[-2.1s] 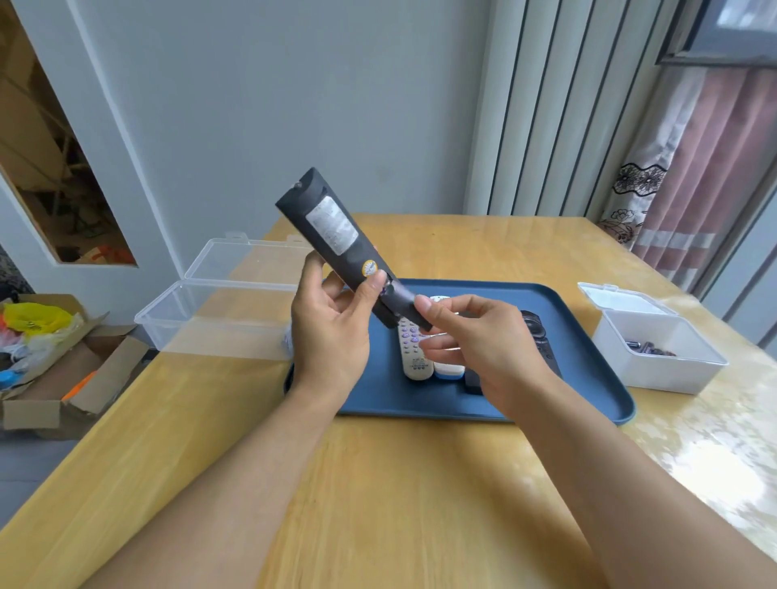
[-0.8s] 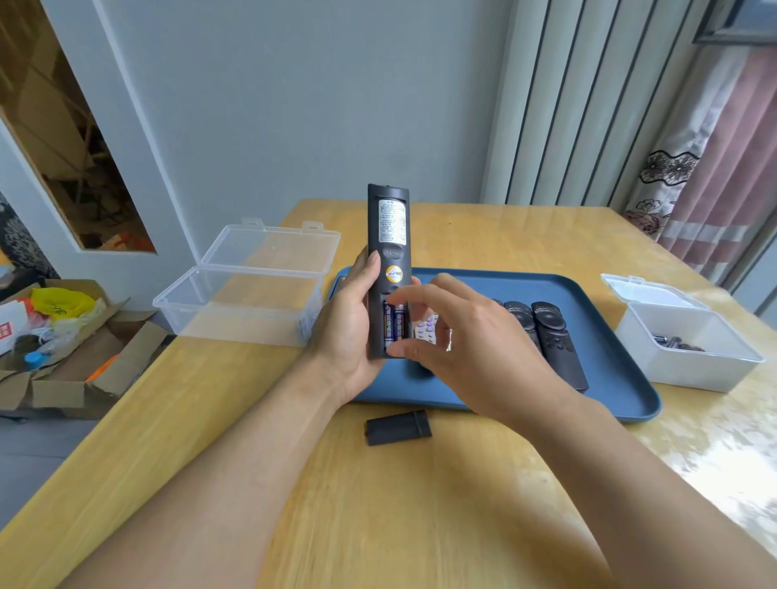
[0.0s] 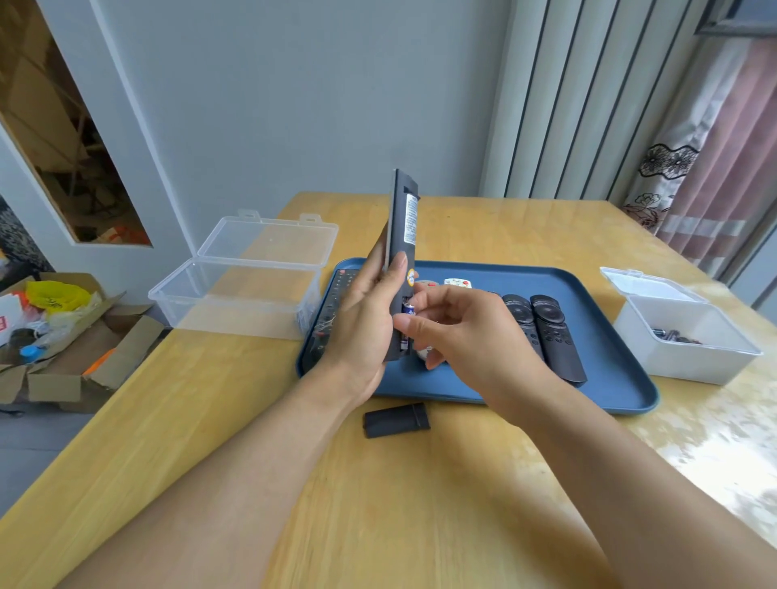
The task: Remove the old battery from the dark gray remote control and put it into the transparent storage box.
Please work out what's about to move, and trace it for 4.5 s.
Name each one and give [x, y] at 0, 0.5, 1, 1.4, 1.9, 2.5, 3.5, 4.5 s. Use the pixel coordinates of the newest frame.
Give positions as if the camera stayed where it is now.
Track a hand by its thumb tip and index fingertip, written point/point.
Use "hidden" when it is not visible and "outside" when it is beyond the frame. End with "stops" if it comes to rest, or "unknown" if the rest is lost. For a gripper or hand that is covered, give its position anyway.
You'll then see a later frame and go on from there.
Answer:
dark gray remote control with white button face: [402, 265] [387, 264] [386, 270] [386, 276] [398, 297] [401, 302] [170, 236] [179, 244]
purple battery: [407, 318] hidden hidden hidden [446, 356] [444, 353] [307, 253] hidden
purple battery: [387, 305] [387, 305] [391, 320] [397, 321] [377, 344] [385, 359] [237, 248] hidden
left hand: [403, 254]/[404, 230] [374, 244]/[403, 248] [378, 249]/[405, 257] [382, 258]/[400, 261] [398, 273]/[432, 292] [404, 278]/[430, 291] [159, 229]/[179, 224] [158, 234]/[176, 223]
right hand: [396, 320]/[409, 319] [415, 304]/[407, 306] [403, 334]/[393, 321] [408, 341]/[396, 335] [398, 350]/[386, 346] [397, 365]/[385, 349] [292, 263]/[268, 265] [289, 278]/[265, 301]

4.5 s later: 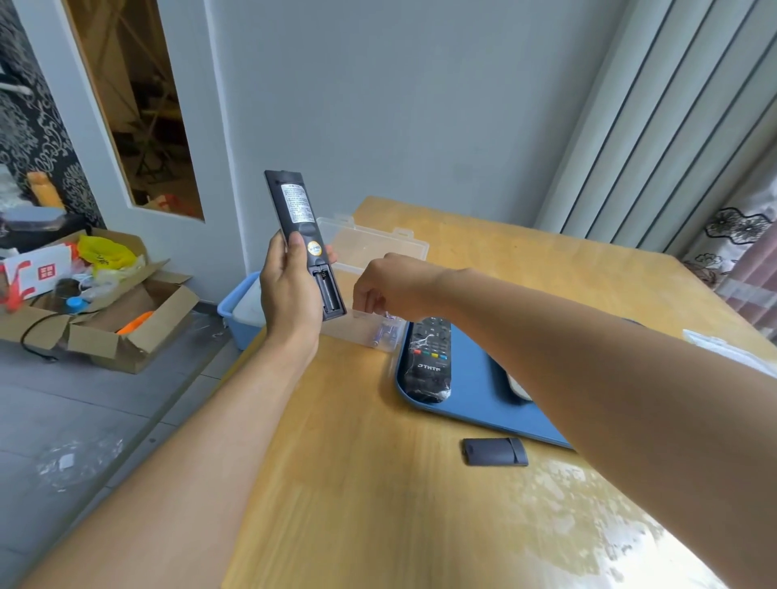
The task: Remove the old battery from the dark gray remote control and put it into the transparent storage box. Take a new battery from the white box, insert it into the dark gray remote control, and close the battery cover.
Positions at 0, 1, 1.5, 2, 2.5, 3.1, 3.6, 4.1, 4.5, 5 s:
dark gray remote control with white button face: [306, 245] [307, 246] [336, 240] [668, 340] [704, 368] [718, 389] [714, 389] [713, 391] [714, 384] [652, 312]
left hand: [290, 233]/[307, 225] [291, 232]/[310, 228] [322, 241]/[345, 237] [659, 315]/[671, 276] [754, 404]/[740, 356] [759, 440]/[757, 369] [758, 427]/[753, 375] [752, 431]/[744, 371] [745, 418]/[739, 361] [668, 305]/[662, 297]
right hand: [391, 292]/[362, 309] [407, 294]/[401, 315] [450, 263]/[433, 263] outside [750, 417]/[744, 390] outside/[760, 394] [771, 381]/[757, 378] outside/[767, 396] outside outside/[773, 307]

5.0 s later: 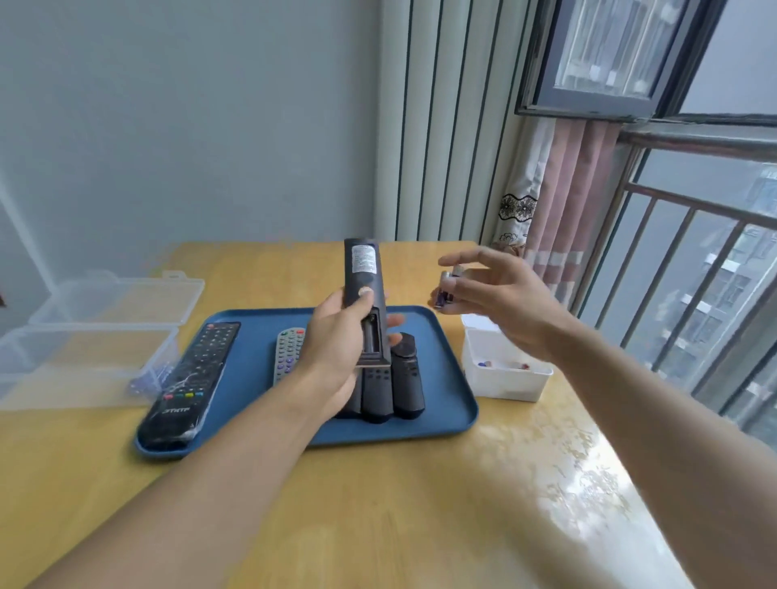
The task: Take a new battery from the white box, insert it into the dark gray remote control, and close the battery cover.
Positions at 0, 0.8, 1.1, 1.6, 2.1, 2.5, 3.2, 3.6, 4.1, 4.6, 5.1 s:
dark gray remote control with white button face: [367, 301] [296, 318] [306, 324] [306, 330] [280, 323] [263, 321] [271, 320] [256, 317] [278, 312] [231, 314] [226, 311]
dark gray battery cover: [237, 478] [237, 478] [237, 478] [237, 478] [237, 478] [237, 478] [237, 478] [237, 478] [237, 478] [235, 479] [235, 497]
dark purple battery: [443, 291] [261, 366] [273, 385] [284, 391] [235, 354] stops
dark purple battery: [455, 278] [335, 354] [336, 361] [345, 354] [353, 348] [337, 334] [302, 355] [284, 353] [290, 364] [242, 346] [242, 346]
left hand: [369, 292]/[377, 285] [288, 321]/[303, 302] [297, 331]/[314, 305] [313, 353]/[323, 320] [287, 340]/[299, 316] [276, 331]/[281, 316] [297, 342]/[294, 321] [287, 337]/[280, 319] [300, 351]/[297, 317] [271, 338]/[253, 320] [245, 318]/[247, 306]
right hand: [444, 285]/[440, 275] [300, 357]/[312, 348] [301, 363]/[301, 343] [303, 375]/[332, 347] [354, 353]/[332, 325] [338, 334]/[356, 328] [313, 358]/[318, 342] [316, 359]/[304, 343] [310, 378]/[344, 353] [247, 488]/[244, 443] [244, 500]/[244, 461]

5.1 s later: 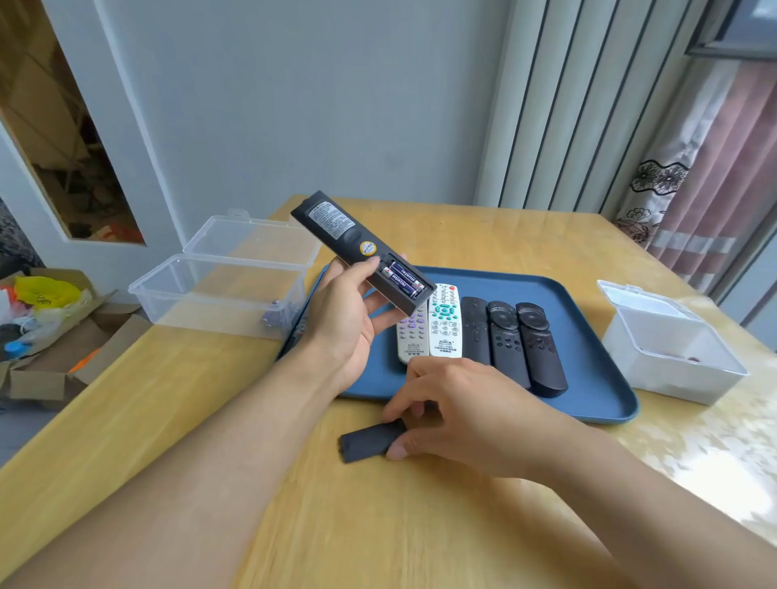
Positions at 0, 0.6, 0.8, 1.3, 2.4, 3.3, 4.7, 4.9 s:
dark gray remote control with white button face: [363, 253] [362, 263] [363, 262] [374, 267] [396, 266] [424, 270] [362, 320] [364, 320]
dark gray battery cover: [373, 441] [395, 436] [394, 435] [452, 318] [441, 302] hidden hidden hidden
left hand: [381, 263]/[384, 250] [381, 269]/[380, 260] [382, 270]/[381, 259] [393, 276]/[388, 265] [420, 269]/[418, 266] [311, 251]/[299, 226] [376, 310]/[374, 293] [375, 311]/[373, 294]
right hand: [383, 446]/[377, 408] [409, 399]/[411, 389] [408, 449]/[392, 401] [447, 326]/[455, 321] [459, 316]/[445, 311] [447, 297]/[457, 278] [370, 363]/[398, 337] [364, 375]/[423, 368]

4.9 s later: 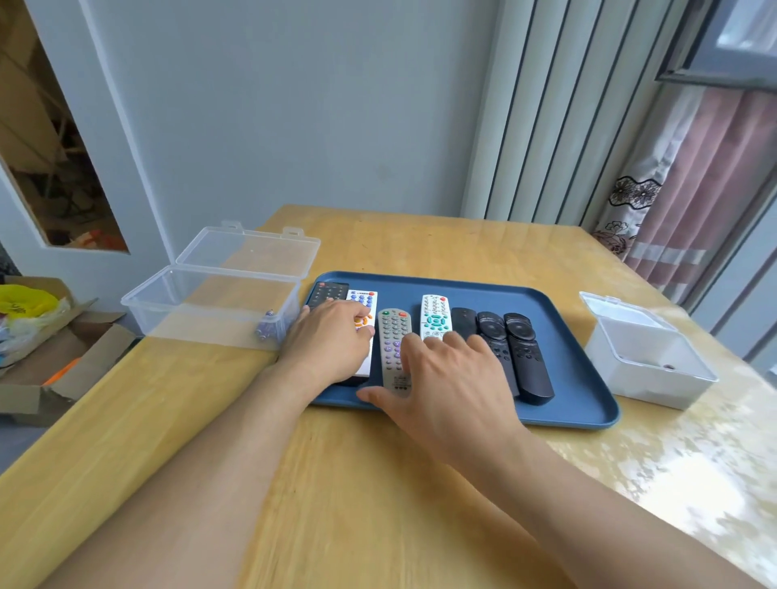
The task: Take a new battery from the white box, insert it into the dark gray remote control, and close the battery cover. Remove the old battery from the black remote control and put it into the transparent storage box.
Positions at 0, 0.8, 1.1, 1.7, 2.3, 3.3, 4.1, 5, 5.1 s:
black remote control with gray button face: [396, 347] [426, 279] [399, 282] [423, 301] [382, 285] [415, 302] [435, 299] [423, 310] [423, 313]
black battery cover with white label: hidden [438, 295] [438, 295] [416, 329] [415, 391] [437, 457] stops
purple battery: hidden hidden hidden hidden [376, 305] [414, 322] [437, 323] hidden hidden
purple battery: hidden hidden hidden hidden [386, 307] [386, 307] hidden [420, 329] [421, 332]
left hand: [369, 322]/[367, 306] [406, 272]/[423, 302] [400, 270]/[414, 282] [406, 281]/[440, 297] [363, 265]/[400, 289] [395, 283]/[438, 292] [435, 294]/[445, 293] [420, 281]/[447, 304] [419, 284]/[442, 298]
right hand: [360, 386]/[417, 378] [475, 280]/[468, 304] [424, 314]/[450, 351] [432, 320]/[428, 292] [404, 376]/[432, 360] [420, 343]/[417, 309] [430, 326]/[443, 330] [419, 353]/[413, 347] [425, 353]/[415, 349]

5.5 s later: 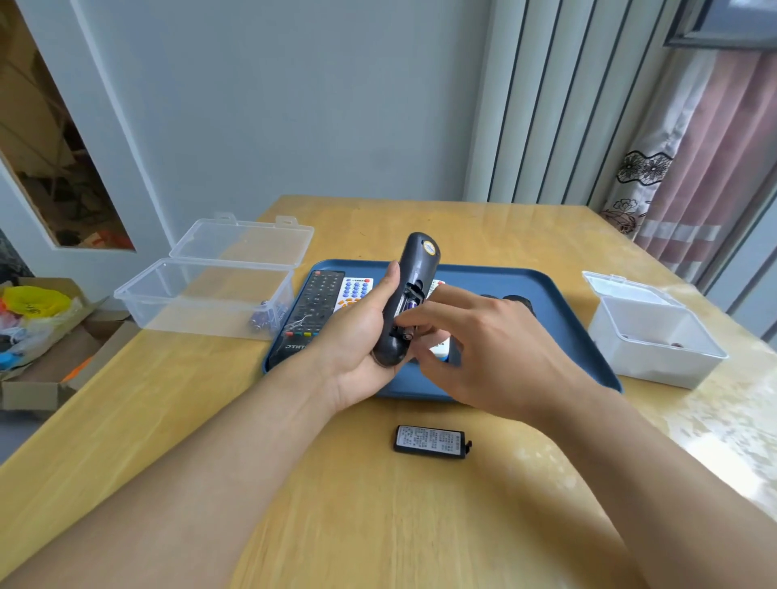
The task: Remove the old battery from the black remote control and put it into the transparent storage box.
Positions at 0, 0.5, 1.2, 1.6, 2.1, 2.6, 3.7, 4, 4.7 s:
black remote control with gray button face: [407, 299] [380, 284] [366, 279] [363, 275] [367, 278] [364, 279] [119, 232] [100, 235] [115, 242]
purple battery: hidden [509, 327] [512, 315] [493, 324] [517, 344] [553, 316] [282, 243] [230, 292] hidden
purple battery: [406, 318] [479, 302] [500, 311] [494, 281] [520, 298] [543, 313] [269, 255] [225, 297] [255, 299]
left hand: [404, 267]/[439, 292] [371, 250]/[403, 275] [356, 250]/[390, 268] [353, 246]/[388, 262] [355, 248]/[391, 266] [351, 248]/[389, 266] [91, 224]/[125, 224] [67, 230]/[102, 227] [82, 234]/[121, 234]
right hand: [418, 345]/[399, 331] [470, 294]/[463, 293] [501, 306]/[485, 279] [474, 300]/[461, 283] [515, 280]/[495, 272] [567, 290]/[536, 285] [258, 251]/[259, 260] [232, 285]/[224, 298] [256, 275]/[231, 298]

